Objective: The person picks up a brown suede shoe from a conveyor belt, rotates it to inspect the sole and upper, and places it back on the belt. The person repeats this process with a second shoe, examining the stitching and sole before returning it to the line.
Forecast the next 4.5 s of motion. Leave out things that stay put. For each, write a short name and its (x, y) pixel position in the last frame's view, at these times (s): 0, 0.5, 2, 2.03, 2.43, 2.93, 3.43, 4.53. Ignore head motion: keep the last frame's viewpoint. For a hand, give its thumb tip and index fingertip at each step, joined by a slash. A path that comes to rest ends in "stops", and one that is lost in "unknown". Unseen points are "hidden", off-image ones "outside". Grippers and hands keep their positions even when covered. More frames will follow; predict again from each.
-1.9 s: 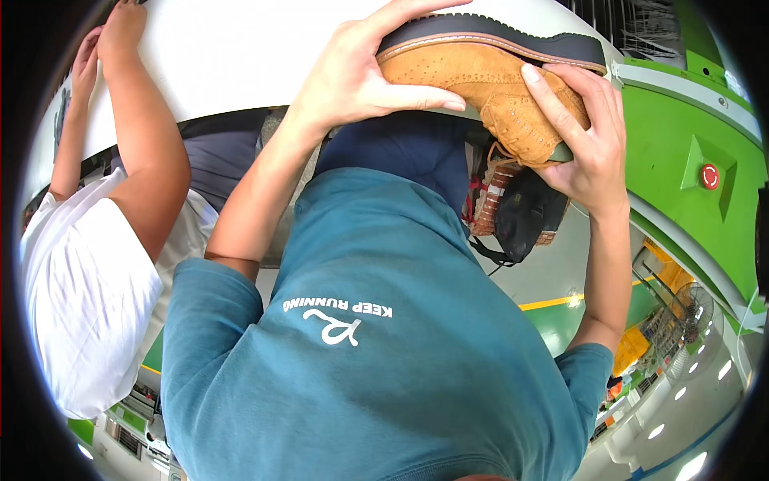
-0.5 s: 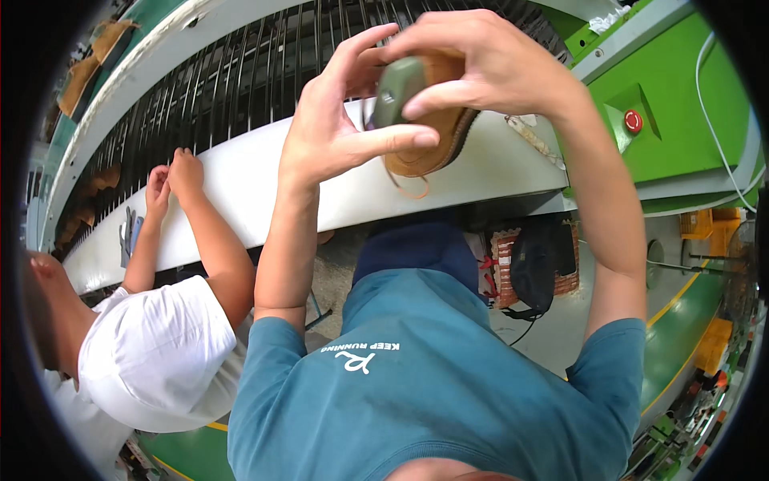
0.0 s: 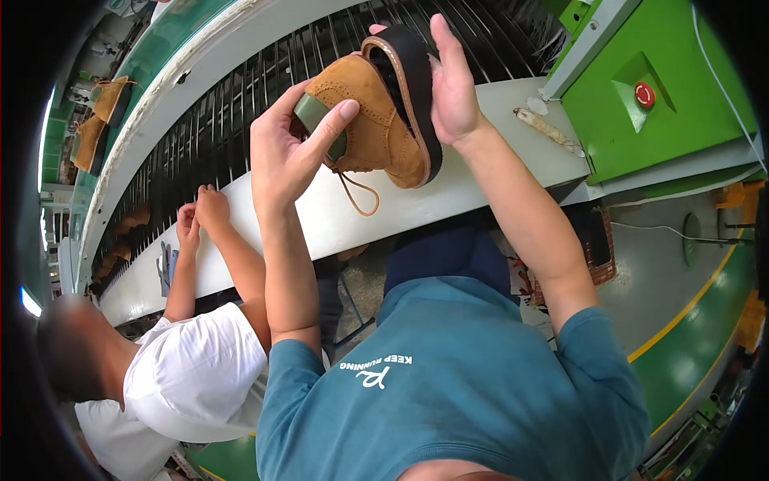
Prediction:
brown suede shoe with black sole: (375, 111) (369, 122) (384, 141) (383, 144) (386, 133) (390, 137) (405, 131) (414, 142)
left hand: (354, 109)/(336, 85) (350, 101)/(333, 97) (363, 101)/(348, 82) (362, 101)/(352, 88) (388, 140)/(356, 106) (394, 150)/(360, 116) (408, 148)/(370, 114) (428, 168)/(375, 124)
right hand: (444, 19)/(369, 35) (443, 34)/(393, 46) (425, 33)/(346, 69) (425, 35)/(345, 72) (456, 31)/(381, 51) (430, 56)/(377, 63) (441, 51)/(382, 59) (426, 86)/(400, 62)

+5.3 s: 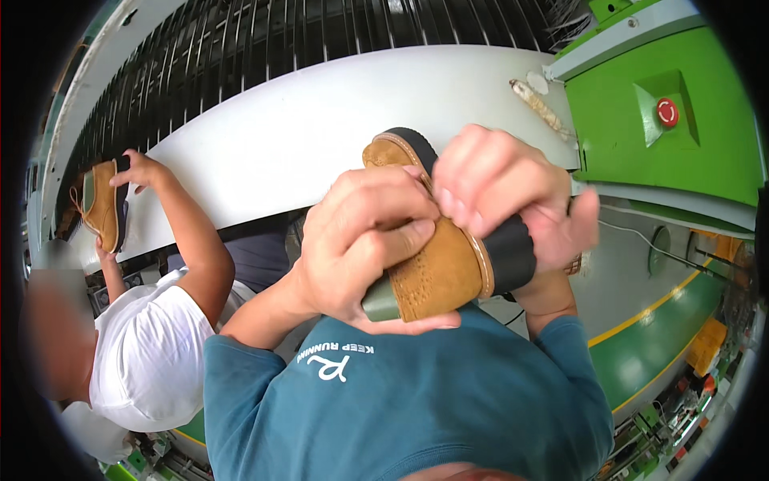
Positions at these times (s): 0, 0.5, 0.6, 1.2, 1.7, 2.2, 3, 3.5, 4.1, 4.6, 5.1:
brown suede shoe with black sole: (439, 247) (469, 226) (466, 224) (415, 230) (373, 189) (381, 97) (340, 67) (338, 84) (298, 116) (302, 152) (370, 130)
left hand: (458, 314)/(429, 221) (469, 312)/(472, 230) (465, 304)/(464, 245) (409, 281)/(407, 174) (367, 217)/(315, 113) (396, 136)/(356, 46) outside outside/(299, 10) (199, 73)/(266, 58) (216, 105)/(264, 87) (357, 156)/(306, 66)
right hand: (614, 195)/(482, 228) (626, 224)/(523, 227) (598, 214)/(522, 226) (444, 101)/(365, 48) (446, 107)/(374, 127) (426, 19)/(394, 24) outside outside (342, 176)/(402, 4) (389, 167)/(373, 116) (388, 157)/(392, 91)

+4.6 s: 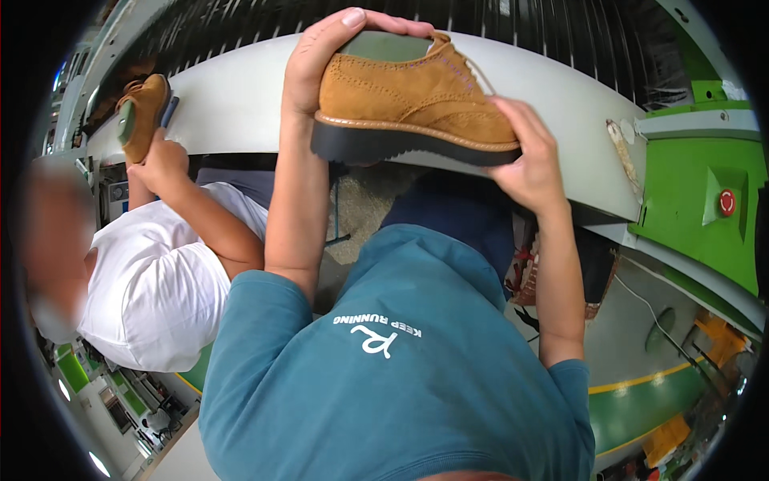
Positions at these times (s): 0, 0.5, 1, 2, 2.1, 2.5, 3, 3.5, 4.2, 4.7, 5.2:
brown suede shoe with black sole: (415, 102) (484, 110) (480, 108) (499, 115) (512, 98) (502, 105) (483, 114) (483, 115) (511, 109) (511, 109) (498, 104)
left hand: (355, 16)/(403, 24) (458, 130)/(445, 25) (446, 125)/(455, 34) (496, 158)/(518, 92) (497, 135)/(514, 64) outside (339, 34)/(417, 44) (373, 16)/(409, 47) (468, 133)/(477, 57) (477, 104)/(476, 58) outside
right hand: (482, 153)/(490, 99) (492, 142)/(519, 83) (482, 133)/(522, 90) (527, 119)/(539, 96) (580, 124)/(555, 91) (576, 111)/(572, 96) (552, 104)/(557, 88) (546, 109)/(555, 92) (508, 164)/(564, 81) (523, 143)/(571, 90) (535, 145)/(558, 102)

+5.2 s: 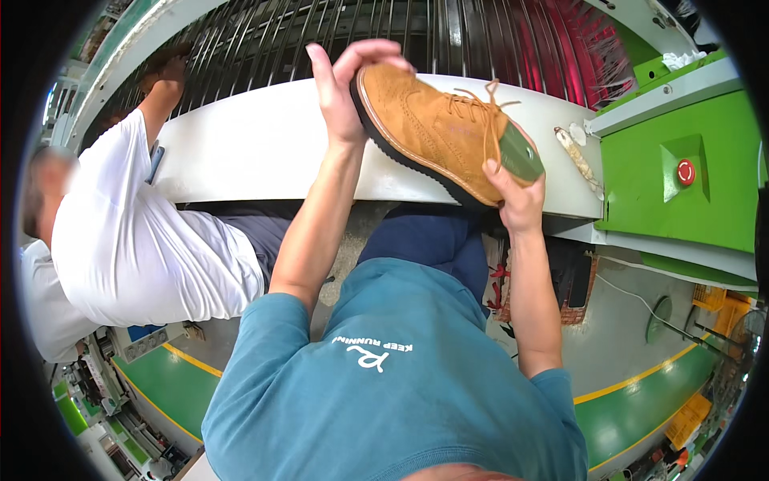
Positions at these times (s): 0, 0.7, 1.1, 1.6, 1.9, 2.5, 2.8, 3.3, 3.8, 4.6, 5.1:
brown suede shoe with black sole: (442, 135) (445, 135) (429, 122) (403, 129) (407, 132) (412, 137) (414, 133) (426, 133) (480, 133) outside outside
left hand: (303, 53)/(393, 43) (479, 81)/(482, 65) (454, 41)/(454, 46) (401, 19)/(422, 44) (403, 23)/(427, 47) (398, 31)/(420, 54) (392, 26)/(421, 50) outside/(455, 31) (478, 173)/(466, 99) outside unknown
right hand: (482, 166)/(501, 122) (424, 217)/(467, 201) (401, 226)/(431, 187) (435, 71)/(457, 107) (424, 70)/(468, 104) (410, 81)/(464, 104) (463, 80)/(458, 110) (505, 138)/(480, 103) (532, 118)/(507, 95) (491, 134)/(493, 98) (479, 138)/(474, 110)

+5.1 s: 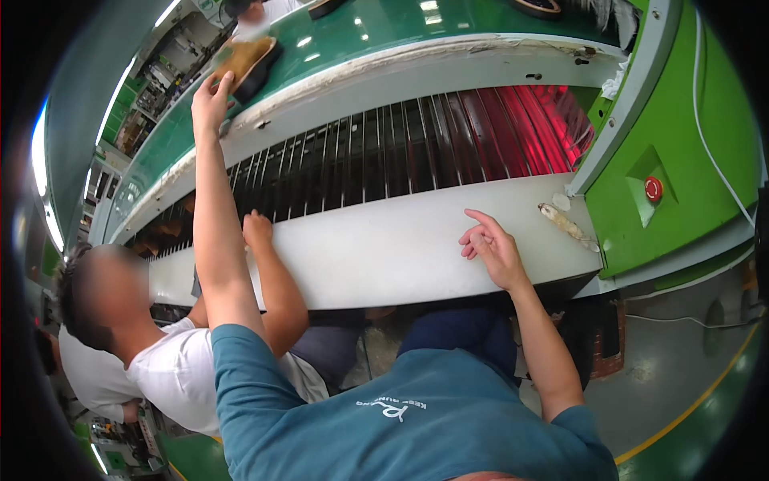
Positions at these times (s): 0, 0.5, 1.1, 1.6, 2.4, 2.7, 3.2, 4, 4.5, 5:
black sole with tan rim: (537, 6) (537, 6) (537, 6) (537, 6) hidden hidden hidden outside outside (480, 145)
left hand: (228, 72)/(224, 75) (453, 175)/(455, 173) (502, 197)/(503, 201) (501, 195)/(502, 203) (501, 196)/(501, 205) (502, 193)/(503, 202) (501, 186)/(503, 198) (505, 194)/(504, 204) (503, 189)/(502, 200) (452, 143)/(440, 107)
right hand: (473, 237)/(467, 214) (477, 235)/(468, 230) (494, 231)/(481, 237) (494, 233)/(481, 243) (491, 231)/(478, 243) (496, 227)/(482, 239) (500, 218)/(492, 226) (516, 2)/outside outside (470, 105)/(488, 62)

